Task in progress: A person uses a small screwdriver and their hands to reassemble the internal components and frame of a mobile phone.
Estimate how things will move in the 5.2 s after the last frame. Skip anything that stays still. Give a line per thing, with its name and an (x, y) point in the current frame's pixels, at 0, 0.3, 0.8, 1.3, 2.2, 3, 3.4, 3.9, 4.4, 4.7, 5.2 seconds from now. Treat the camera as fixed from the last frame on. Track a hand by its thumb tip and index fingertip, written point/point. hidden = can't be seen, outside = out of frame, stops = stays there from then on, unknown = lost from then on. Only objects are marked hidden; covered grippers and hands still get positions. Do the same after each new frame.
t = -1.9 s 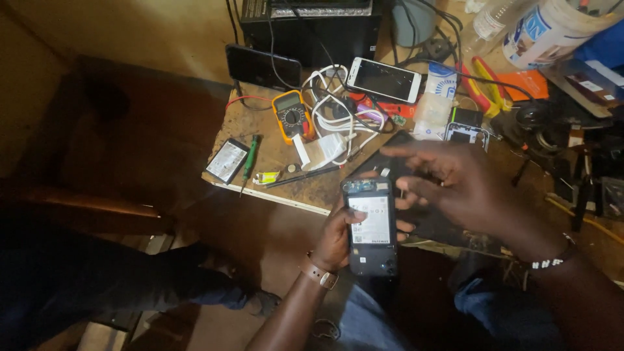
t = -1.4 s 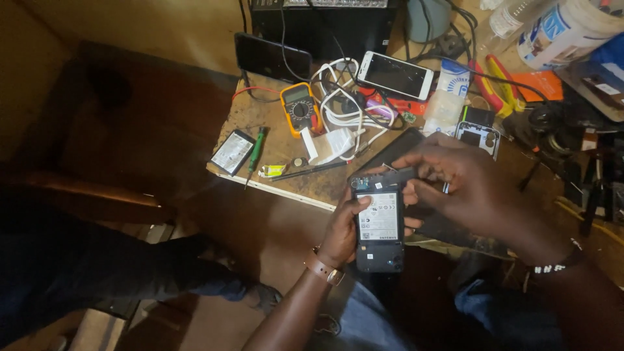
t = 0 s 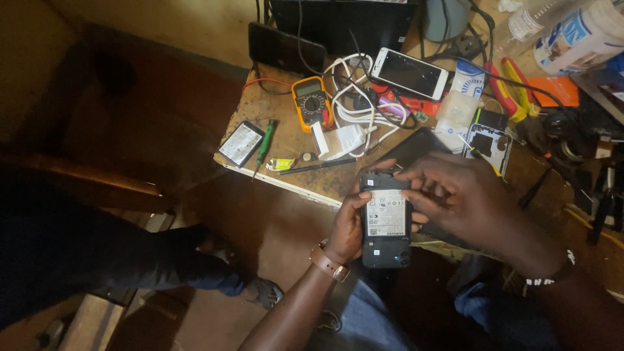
small black plastic phone cover piece: (385, 181) (385, 183) (387, 182) (385, 183) (388, 186) (384, 193) (383, 196) (378, 194) (387, 186) (389, 186) (378, 194)
left hand: (372, 194)/(395, 162) (372, 197)/(395, 164) (368, 189)/(396, 166) (366, 184)/(393, 165) (369, 184)/(395, 175) (378, 192)/(388, 191) (377, 193)/(388, 191) (381, 194)/(385, 189) (368, 182)/(378, 188) (374, 186)/(381, 190) (378, 196)/(378, 190)
right hand: (407, 199)/(401, 183) (408, 203)/(397, 184) (409, 199)/(399, 181) (426, 183)/(408, 165) (404, 190)/(410, 199) (407, 199)/(404, 196) (403, 199)/(404, 196) (403, 199)/(402, 194) (413, 176)/(404, 183) (407, 192)/(406, 189) (388, 194)/(390, 188)

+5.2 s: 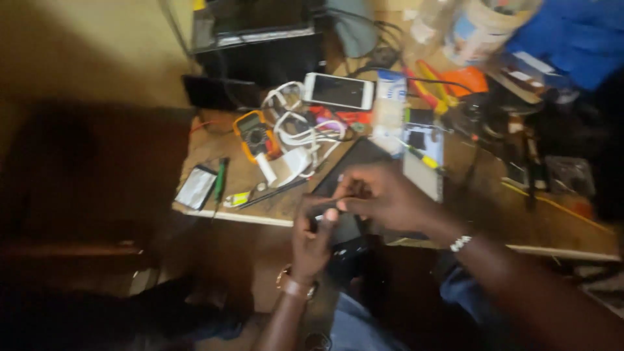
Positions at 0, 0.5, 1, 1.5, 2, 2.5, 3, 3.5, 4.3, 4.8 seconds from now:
left hand: (329, 210)/(331, 203) (338, 212)/(340, 204) (335, 211)/(337, 201) (333, 206)/(332, 189) (337, 211)/(329, 182) (336, 212)/(331, 182) (341, 217)/(329, 182) (339, 219)/(328, 182) (347, 218)/(328, 183) (347, 218)/(329, 182)
right hand: (338, 206)/(339, 200) (357, 211)/(352, 207) (353, 215)/(350, 206) (358, 208)/(345, 191) (359, 206)/(354, 198) (369, 208)/(356, 196) (366, 211)/(356, 207) (367, 210)/(354, 205) (365, 201)/(354, 198) (366, 206)/(356, 199)

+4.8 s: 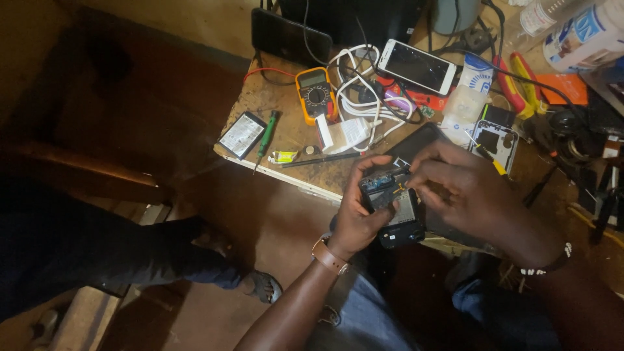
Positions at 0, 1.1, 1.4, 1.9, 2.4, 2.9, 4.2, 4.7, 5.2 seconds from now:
opened black phone with exposed battery: (394, 207) (395, 210) (394, 210) (395, 210) (396, 211) (398, 216) (397, 224) stops
small black plastic phone cover piece: (389, 195) (387, 185) (387, 185) (402, 172) (402, 172) (420, 150) (409, 189) (424, 150) (401, 180)
left hand: (398, 203)/(387, 162) (394, 198)/(389, 162) (394, 198)/(388, 161) (393, 197)/(387, 160) (392, 197)/(383, 157) (394, 198)/(389, 156) (408, 204)/(374, 142) stops
right hand: (418, 195)/(411, 185) (407, 189)/(404, 185) (408, 190)/(404, 185) (428, 173)/(425, 173) (426, 174)/(426, 169) (451, 143)/(434, 145) (404, 198)/(402, 186) (447, 154)/(433, 148) (424, 184)/(426, 190)

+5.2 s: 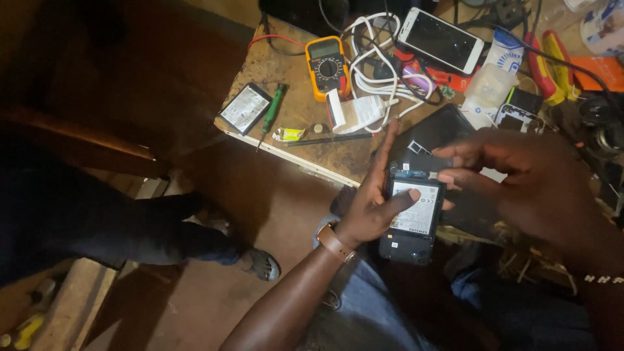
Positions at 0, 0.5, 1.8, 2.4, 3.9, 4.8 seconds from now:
opened black phone with exposed battery: (412, 214) (410, 213) (407, 210) (410, 217) (402, 206) (410, 206)
small black plastic phone cover piece: (421, 167) (415, 173) (408, 171) (416, 170) (397, 174) (402, 165)
left hand: (418, 188)/(393, 123) (417, 188)/(393, 121) (394, 179)/(407, 131) (391, 166)/(421, 147) (405, 175)/(408, 165) (410, 180)/(399, 126)
right hand: (447, 173)/(447, 179) (445, 189)/(438, 177) (433, 195)/(433, 181) (431, 181)/(430, 166) (428, 178)/(426, 180) (432, 173)/(424, 157)

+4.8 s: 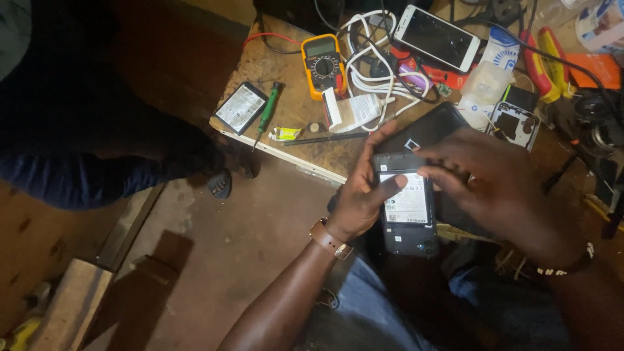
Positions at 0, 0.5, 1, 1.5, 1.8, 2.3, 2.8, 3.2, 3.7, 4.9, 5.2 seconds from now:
opened black phone with exposed battery: (407, 205) (405, 201) (400, 213) (394, 226) (396, 228) (411, 162) (370, 134) (378, 137) (385, 138) (378, 139) (380, 139)
small black plastic phone cover piece: (398, 164) (425, 157) (462, 135) (446, 164) (421, 190) (466, 132) (426, 146) (436, 150) (428, 164) (423, 161) (424, 161)
left hand: (406, 178)/(395, 124) (404, 176)/(403, 150) (409, 180)/(407, 155) (394, 177)/(420, 143) (388, 189)/(396, 177) (307, 151)/(391, 132) (381, 157)/(371, 159) (382, 160)/(359, 174) (391, 163)/(399, 152) (411, 180)/(379, 196) (410, 180)/(393, 175)
right hand: (428, 171)/(420, 155) (446, 164)/(434, 136) (459, 152)/(463, 149) (445, 160)/(443, 182) (419, 190)/(413, 204) (469, 132)/(462, 143) (435, 155)/(434, 142) (437, 158)/(430, 129) (434, 160)/(434, 147) (449, 146)/(443, 125) (437, 160)/(426, 135)

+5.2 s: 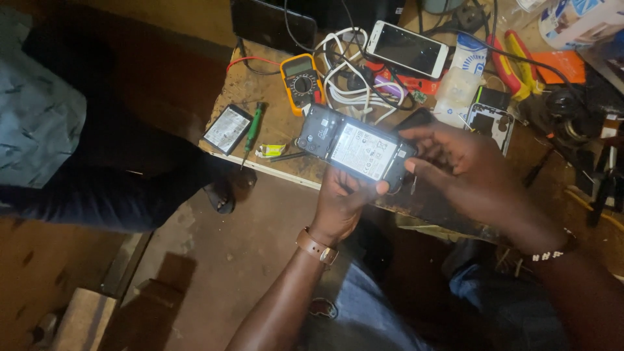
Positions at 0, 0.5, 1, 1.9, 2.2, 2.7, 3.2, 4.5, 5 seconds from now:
opened black phone with exposed battery: (356, 148) (355, 149) (362, 149) (360, 152) (362, 152) (366, 153) (372, 159) stops
small black plastic phone cover piece: (399, 166) (399, 168) (402, 167) (396, 173) (396, 176) (397, 174) (394, 159) (392, 161) (412, 154)
left hand: (388, 185)/(372, 181) (387, 184)/(352, 206) (402, 196)/(389, 215) (374, 174)/(380, 214) (373, 176)/(355, 196) (378, 186)/(376, 219) (377, 186)/(397, 197) (375, 189)/(395, 206) (388, 188)/(391, 216)
right hand: (410, 165)/(400, 141) (397, 176)/(401, 156) (402, 172)/(405, 153) (408, 170)/(407, 154) (421, 181)/(411, 163) (432, 169)/(413, 163) (417, 160)/(413, 162) (417, 165)/(413, 166) (440, 156)/(438, 160)

